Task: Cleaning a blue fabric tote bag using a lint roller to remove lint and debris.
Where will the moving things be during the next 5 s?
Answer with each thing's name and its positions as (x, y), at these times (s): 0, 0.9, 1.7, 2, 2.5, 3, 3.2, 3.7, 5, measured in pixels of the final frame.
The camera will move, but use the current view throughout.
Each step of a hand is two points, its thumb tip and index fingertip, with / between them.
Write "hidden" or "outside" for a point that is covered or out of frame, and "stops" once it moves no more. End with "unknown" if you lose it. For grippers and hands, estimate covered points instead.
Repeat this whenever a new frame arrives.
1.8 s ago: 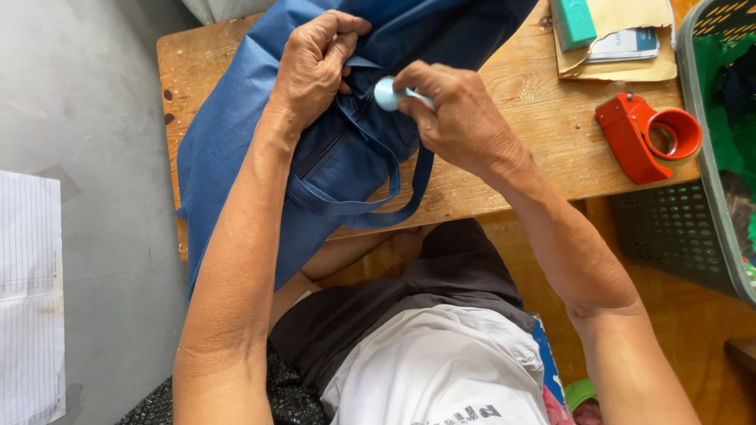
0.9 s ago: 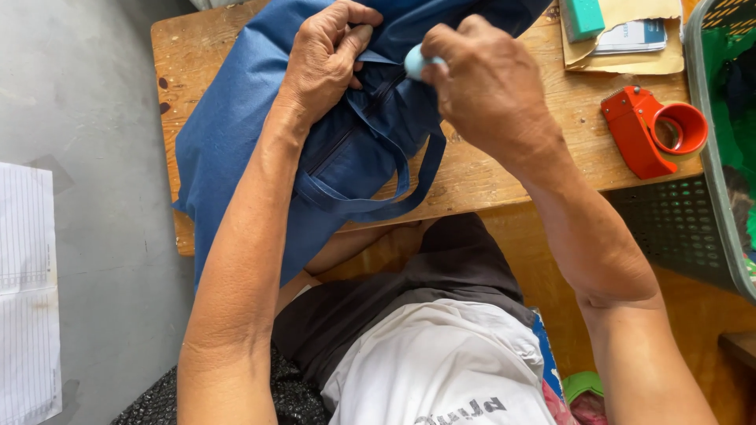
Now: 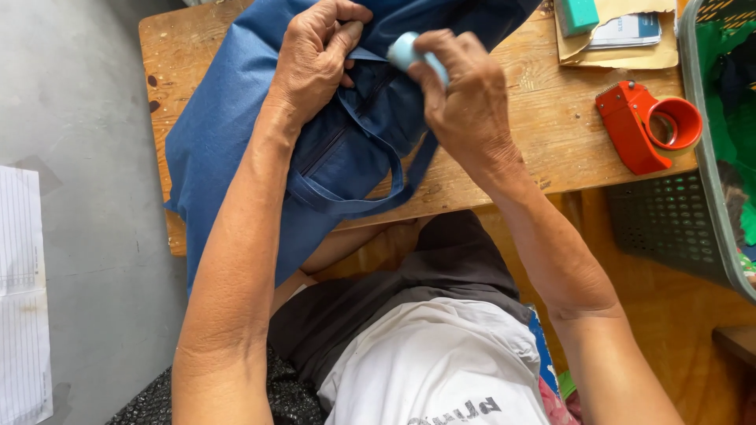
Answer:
blue fabric tote bag: (319, 118) (343, 110) (335, 73) (335, 73) (329, 87) (335, 102) (336, 105) (329, 87) (333, 75)
small light blue brush: (417, 56) (483, 188) (418, 162) (422, 148) (405, 189) (444, 218) (404, 232) (425, 194) outside
left hand: (361, 24)/(374, 19) (367, 107)/(342, 78) (333, 189)/(242, 188) (319, 182)/(225, 170) (285, 235)/(294, 246) (254, 250)/(266, 256) (223, 291)/(266, 259) (287, 162)/(303, 173) (174, 200)/(191, 212)
right hand: (413, 65)/(416, 47) (469, 191)/(479, 170) (407, 107)/(413, 119) (401, 120)/(408, 129) (381, 198)/(394, 192) (424, 225)/(431, 220) (390, 239)/(396, 235) (409, 196)/(421, 197) outside

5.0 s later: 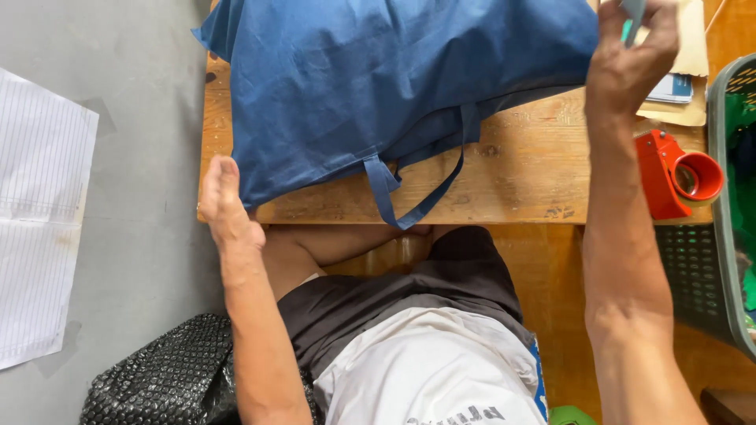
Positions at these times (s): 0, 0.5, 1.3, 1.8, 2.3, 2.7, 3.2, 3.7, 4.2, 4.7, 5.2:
blue fabric tote bag: (396, 71) (404, 96) (414, 97) (416, 90) (434, 82) (430, 85) stops
small light blue brush: (632, 17) (577, 167) (571, 146) (588, 76) (471, 150) (459, 186) (503, 242) (407, 213) (395, 217) (393, 221) (386, 219)
left hand: (228, 156)/(236, 173) (284, 186)/(275, 172) (304, 154)/(284, 131) (290, 82)/(270, 69) (366, 134)/(312, 99) (338, 155)/(304, 140) (350, 198)/(362, 203) (373, 188)/(364, 190) (360, 192)/(356, 196) (370, 195)/(357, 191) (358, 199)/(353, 203)
right hand: outside/(627, 19) (556, 173)/(557, 166) (544, 142)/(568, 135) (562, 69)/(581, 67) (474, 148)/(488, 105) (452, 188)/(490, 143) (484, 251)/(527, 222) (413, 222)/(410, 200) (403, 226)/(400, 203) (398, 231)/(398, 211) (399, 227)/(391, 211)

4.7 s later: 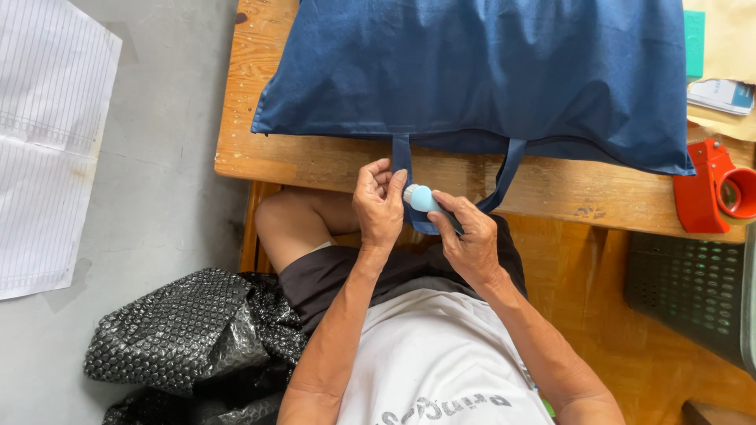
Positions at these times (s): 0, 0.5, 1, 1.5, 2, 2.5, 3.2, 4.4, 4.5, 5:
blue fabric tote bag: (478, 65) (480, 63) (477, 72) (478, 76) (473, 76) (477, 79) (475, 83) (479, 80) stops
small light blue brush: (425, 201) (420, 198) (406, 146) (403, 180) (408, 148) (407, 190) (436, 218) (467, 240) (484, 248) (489, 243)
left hand: (401, 170)/(387, 164) (388, 172)/(383, 176) (395, 193)/(398, 184) (398, 195)/(398, 180) (405, 203)/(405, 179) (405, 210)/(399, 180) (418, 202)/(429, 193) (431, 204)/(442, 201) (425, 203)/(440, 200) (443, 211)/(467, 209)
right hand: (429, 212)/(432, 191) (432, 207)/(426, 190) (419, 154)/(410, 142) (413, 183)/(408, 176) (418, 157)/(413, 143) (415, 197)/(409, 184) (443, 228)/(440, 214) (476, 252)/(474, 239) (491, 258)/(491, 246) (496, 257)/(498, 243)

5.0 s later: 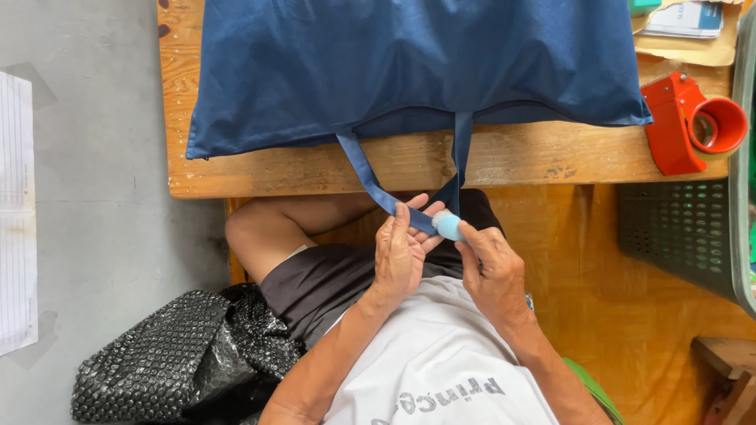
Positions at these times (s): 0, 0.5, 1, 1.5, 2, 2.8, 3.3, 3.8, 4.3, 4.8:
small light blue brush: (451, 227) (449, 212) (426, 215) (432, 208) (425, 204) (420, 211) (423, 184) (417, 193) (435, 173) (449, 128)
left hand: (398, 203)/(426, 194) (374, 204)/(406, 188) (391, 203)/(406, 189) (390, 201)/(407, 191) (388, 207)/(401, 199) (409, 214)/(410, 209) (394, 217)/(402, 218) (394, 221)/(403, 221) (415, 235)/(420, 233) (423, 244)/(427, 242)
right hand: (461, 241)/(460, 225) (455, 225)/(457, 206) (435, 226)/(432, 207) (439, 219)/(440, 200) (434, 210)/(427, 193) (429, 219)/(424, 203) (432, 195)/(423, 182) (429, 203)/(418, 192) (446, 177)/(437, 173) (462, 138)/(459, 136)

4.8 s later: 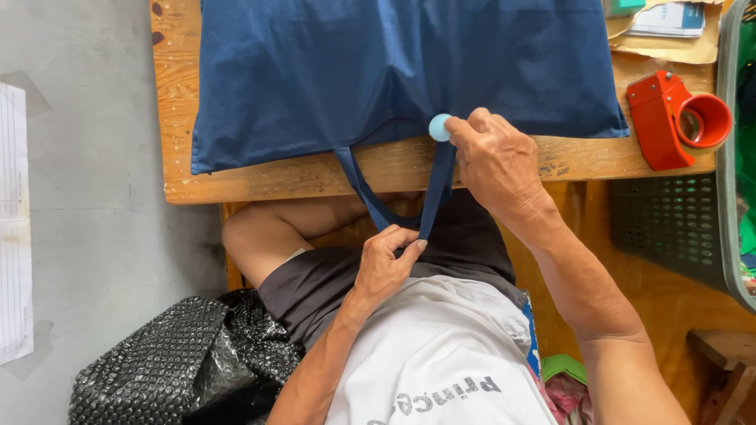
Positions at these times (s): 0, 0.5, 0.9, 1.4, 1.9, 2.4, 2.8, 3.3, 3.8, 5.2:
blue fabric tote bag: (406, 67) (405, 65) (403, 68) (408, 66) (411, 41) (404, 43) (395, 46) stops
small light blue brush: (445, 129) (461, 132) (450, 137) (463, 138) (458, 194) (406, 17) (386, 32) (404, 36) (454, 90) (366, 11)
left hand: (423, 244)/(426, 242) (409, 242)/(405, 230) (412, 247)/(409, 244) (426, 259)/(415, 247) (344, 141)/(356, 124) outside outside outside outside outside
right hand: (458, 138)/(456, 136) (475, 141)/(466, 134) (462, 145)/(453, 137) (476, 148)/(468, 139) (467, 193)/(455, 182) (428, 38)/(416, 5) (403, 50)/(388, 28) (421, 60)/(410, 29) (467, 109)/(459, 84) (376, 34)/(369, 1)

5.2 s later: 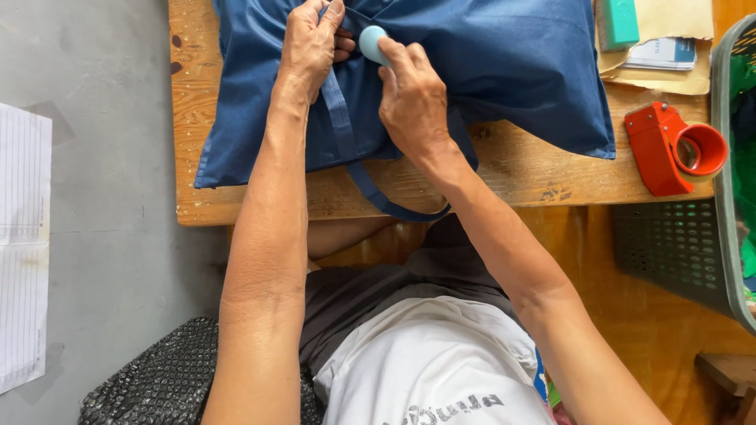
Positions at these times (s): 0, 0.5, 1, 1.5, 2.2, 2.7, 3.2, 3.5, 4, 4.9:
blue fabric tote bag: (405, 73) (411, 67) (416, 75) (417, 78) (419, 89) (425, 88) (425, 89) (424, 79) (423, 56) (417, 49)
small light blue brush: (378, 47) (427, 106) (422, 157) (414, 193) (432, 196) (409, 256) (459, 202) (470, 106) (483, 19) outside
left hand: outside/(347, 17) (356, 65)/(352, 90) (367, 163)/(388, 157) (385, 200)/(401, 183) (403, 246)/(425, 190) (306, 207)/(424, 166) (313, 187)/(441, 156) (427, 128)/(457, 124) (459, 30)/(479, 25) outside
right hand: (387, 67)/(381, 39) (432, 124)/(434, 98) (434, 176)/(431, 147) (425, 211)/(418, 184) (457, 211)/(436, 187) (438, 263)/(402, 243) (436, 231)/(454, 191) (439, 130)/(471, 118) (500, 40)/(492, 24) (460, 26)/outside

